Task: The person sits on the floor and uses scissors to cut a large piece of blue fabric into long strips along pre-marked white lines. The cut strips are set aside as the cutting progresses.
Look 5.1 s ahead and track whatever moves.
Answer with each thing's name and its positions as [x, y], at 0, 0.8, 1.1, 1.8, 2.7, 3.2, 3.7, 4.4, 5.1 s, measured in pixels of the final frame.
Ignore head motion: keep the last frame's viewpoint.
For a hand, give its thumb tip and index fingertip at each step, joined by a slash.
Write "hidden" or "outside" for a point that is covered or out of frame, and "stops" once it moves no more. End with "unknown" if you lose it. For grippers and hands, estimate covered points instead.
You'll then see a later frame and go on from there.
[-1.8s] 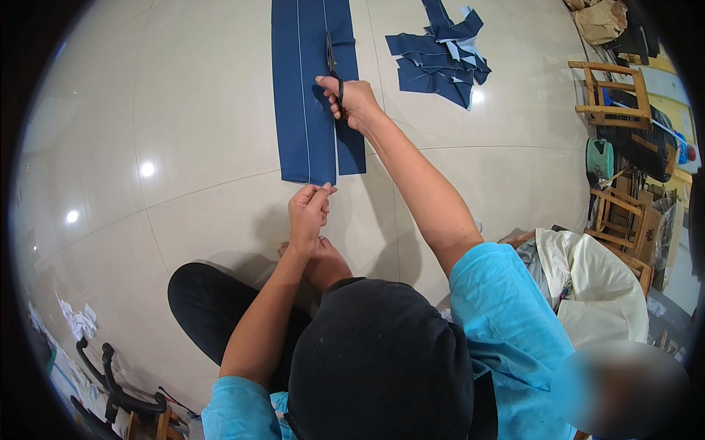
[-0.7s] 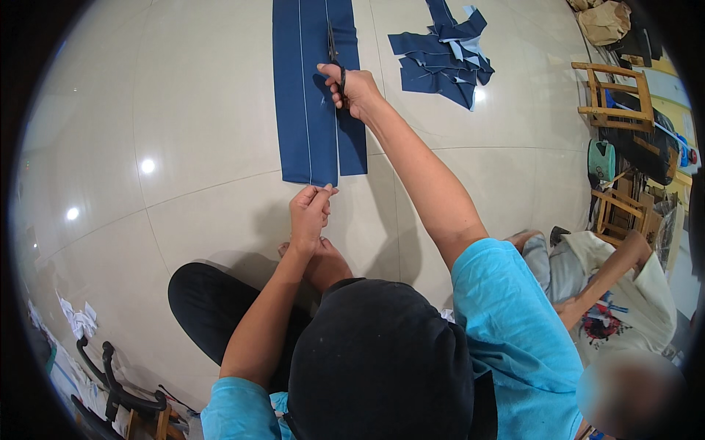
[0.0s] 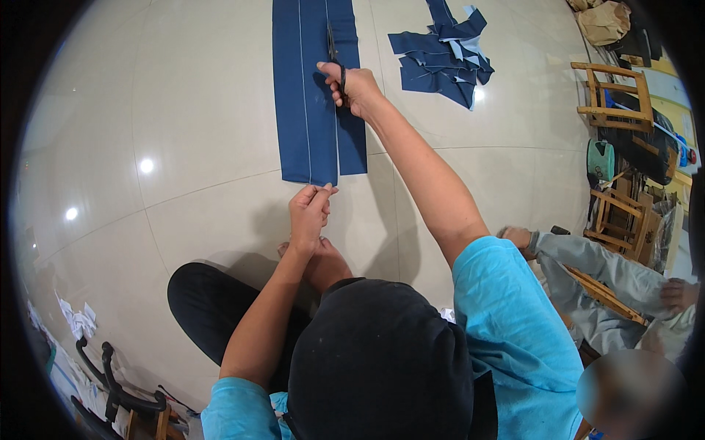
black-handled scissors: [335, 57] [334, 49] [333, 48] [331, 51] [332, 40] [332, 38] [333, 32] [331, 33] [331, 27]
right hand: [319, 66]/[331, 80] [318, 55]/[330, 71] [318, 56]/[329, 71] [315, 59]/[328, 71] [315, 48]/[328, 61] [316, 46]/[328, 60] [316, 40]/[327, 53] [315, 41]/[326, 52] [315, 35]/[325, 45]

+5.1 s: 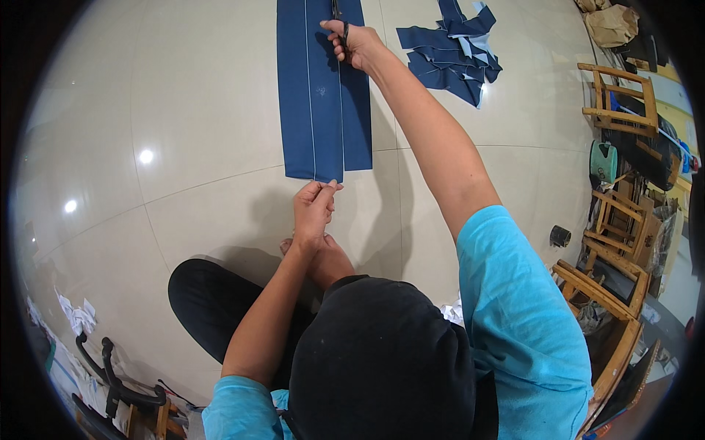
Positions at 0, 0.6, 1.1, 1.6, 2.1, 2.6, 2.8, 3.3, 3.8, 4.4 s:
black-handled scissors: [338, 19] [338, 13] [340, 12] [340, 10] [342, 13] [340, 9] stops
right hand: [321, 26]/[332, 37] [320, 19]/[330, 32] [320, 19]/[331, 29] [318, 18]/[330, 26] [320, 9]/[330, 21] [317, 12]/[328, 21] [317, 5]/[329, 17] [320, 4]/[331, 13] [319, 6]/[330, 14] outside/[328, 7]

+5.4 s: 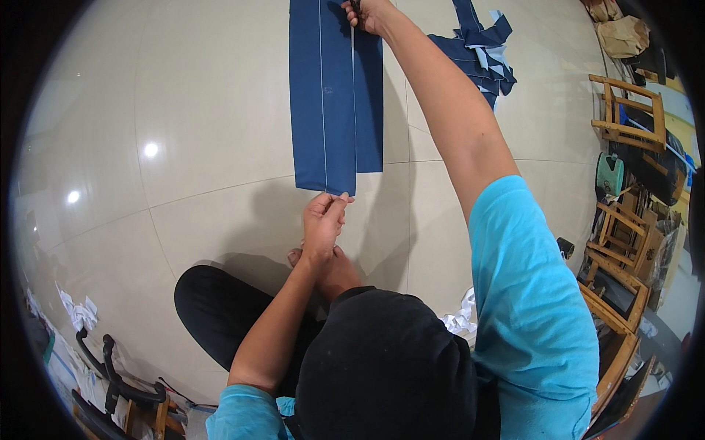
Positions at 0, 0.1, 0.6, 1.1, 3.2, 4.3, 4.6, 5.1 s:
black-handled scissors: [357, 7] [354, 7] [356, 6] [357, 6] outside outside [356, 0] [410, 30]
blue fabric panel with white line: [323, 91] [321, 92] [322, 92] [322, 92] [322, 91] [323, 87] [317, 85] [320, 59]
narrow blue fabric strip: [368, 86] [368, 86] [368, 86] [368, 86] [368, 86] [368, 86] [368, 86] [394, 63]
right hand: outside/[344, 1] outside/[341, 1] outside/[344, 1] outside/[344, 2] outside outside [343, 1]/[360, 10] [406, 57]/[410, 53]

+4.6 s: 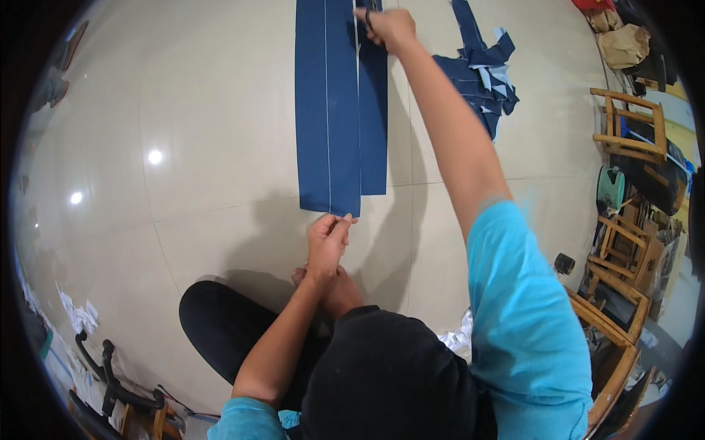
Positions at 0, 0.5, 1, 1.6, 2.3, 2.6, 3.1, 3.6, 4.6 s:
black-handled scissors: [367, 18] [420, 50] [480, 88] [364, 148] [381, 232] [371, 240] [363, 240] [360, 250] [359, 246]
blue fabric panel with white line: [327, 103] [331, 78] [327, 80] [339, 84] [338, 99] [335, 97] [343, 100] [340, 104] [343, 110]
narrow blue fabric strip: [373, 96] [404, 85] [479, 40] stops
left hand: [348, 216]/[352, 224] [352, 206]/[355, 217] [314, 184]/[300, 183] [337, 189]/[323, 186] [341, 195]/[339, 204] [343, 200]/[340, 211] [347, 209]/[342, 219] [345, 218]/[343, 223] [346, 219]/[343, 225]
right hand: [354, 18]/[371, 27] [415, 77]/[419, 73] [468, 96]/[478, 104] [375, 179]/[387, 176] [376, 258]/[386, 268] [369, 269]/[379, 278] [364, 271]/[368, 281] [359, 273]/[362, 286] [357, 270]/[360, 283]

